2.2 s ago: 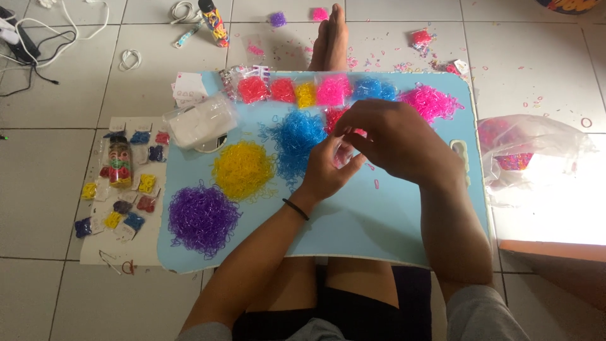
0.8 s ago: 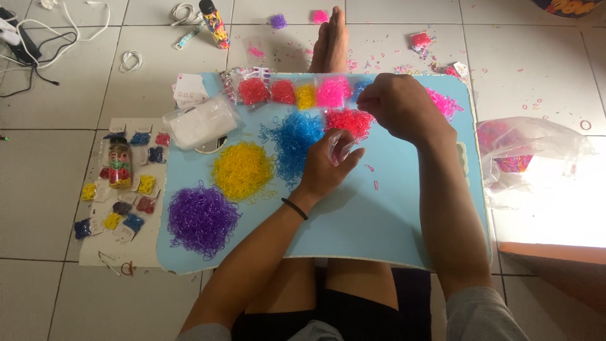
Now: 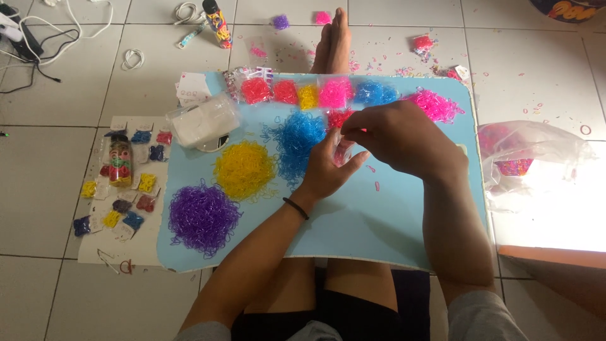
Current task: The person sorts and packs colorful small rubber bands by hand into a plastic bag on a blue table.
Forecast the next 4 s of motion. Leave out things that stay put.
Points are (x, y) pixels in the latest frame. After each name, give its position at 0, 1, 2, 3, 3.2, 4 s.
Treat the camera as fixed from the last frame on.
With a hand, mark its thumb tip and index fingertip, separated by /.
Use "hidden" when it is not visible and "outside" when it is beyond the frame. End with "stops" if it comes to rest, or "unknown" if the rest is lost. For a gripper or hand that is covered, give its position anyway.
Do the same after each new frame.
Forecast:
right hand: (352, 137)/(339, 132) (357, 136)/(343, 131) (368, 112)/(362, 102) (361, 117)/(353, 111) (363, 114)/(354, 110) (358, 136)/(346, 133)

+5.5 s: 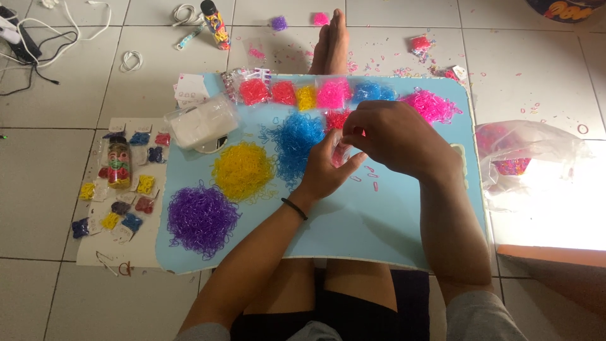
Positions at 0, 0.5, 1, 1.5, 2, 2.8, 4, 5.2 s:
right hand: (353, 140)/(342, 134) (353, 140)/(341, 134) (344, 158)/(337, 157) (370, 110)/(362, 104) (366, 117)/(359, 116) (369, 112)/(361, 110) (353, 137)/(342, 129) (355, 133)/(340, 127)

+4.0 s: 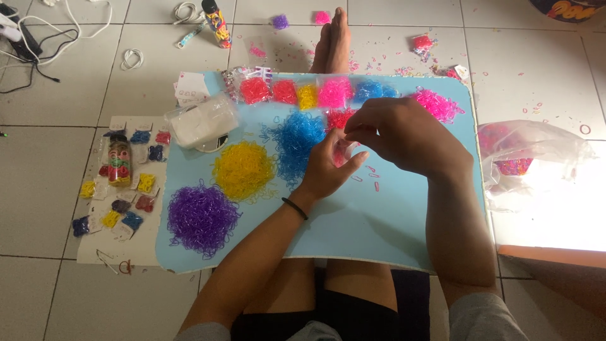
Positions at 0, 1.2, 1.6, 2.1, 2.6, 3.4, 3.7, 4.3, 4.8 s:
small clear plastic bag of red rubber bands: (344, 152) (344, 151) (344, 149) (345, 150) (344, 150) (342, 158) (353, 139) stops
left hand: (365, 155)/(354, 139) (364, 156)/(354, 143) (363, 155)/(352, 142) (364, 155)/(353, 141) (364, 155)/(353, 141) (362, 161)/(355, 141) (334, 137)/(356, 123) (349, 145)/(352, 138) (352, 146)/(354, 138)
right hand: (355, 136)/(344, 128) (357, 132)/(342, 127) (356, 129)/(342, 125) (352, 133)/(340, 126) (353, 131)/(340, 124) (342, 158)/(334, 150) (386, 142)/(377, 135) (382, 161)/(373, 143) (379, 158)/(373, 141)

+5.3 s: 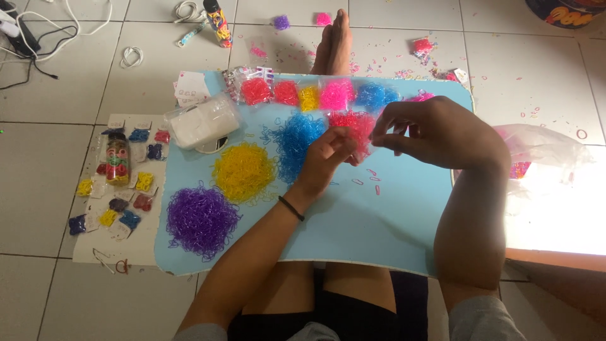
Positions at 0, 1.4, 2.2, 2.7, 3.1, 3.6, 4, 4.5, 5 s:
small clear plastic bag of red rubber bands: (357, 139) (322, 197) (321, 207) (323, 207) (323, 209) (323, 207) (331, 211) stops
left hand: (354, 147)/(355, 137) (337, 205)/(332, 177) (339, 214)/(333, 186) (339, 214)/(332, 186) (341, 214)/(333, 188) (341, 215)/(333, 188) (346, 215)/(339, 190) (347, 215)/(340, 188) (351, 218)/(340, 190)
right hand: (382, 146)/(379, 139) (347, 186)/(376, 154) (366, 149)/(375, 142) (385, 149)/(379, 147) (392, 156)/(384, 151) (378, 175)/(378, 173) (352, 212)/(348, 207) (340, 216)/(344, 214) (329, 240)/(334, 234)

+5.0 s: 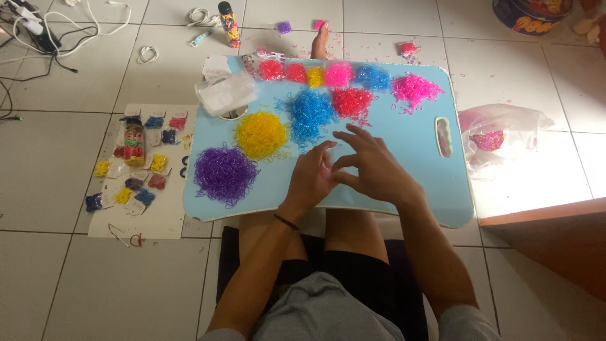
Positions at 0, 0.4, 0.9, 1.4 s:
right hand: (329, 176)/(333, 174) (371, 140)/(372, 129) (366, 124)/(374, 112) (363, 117)/(365, 121)

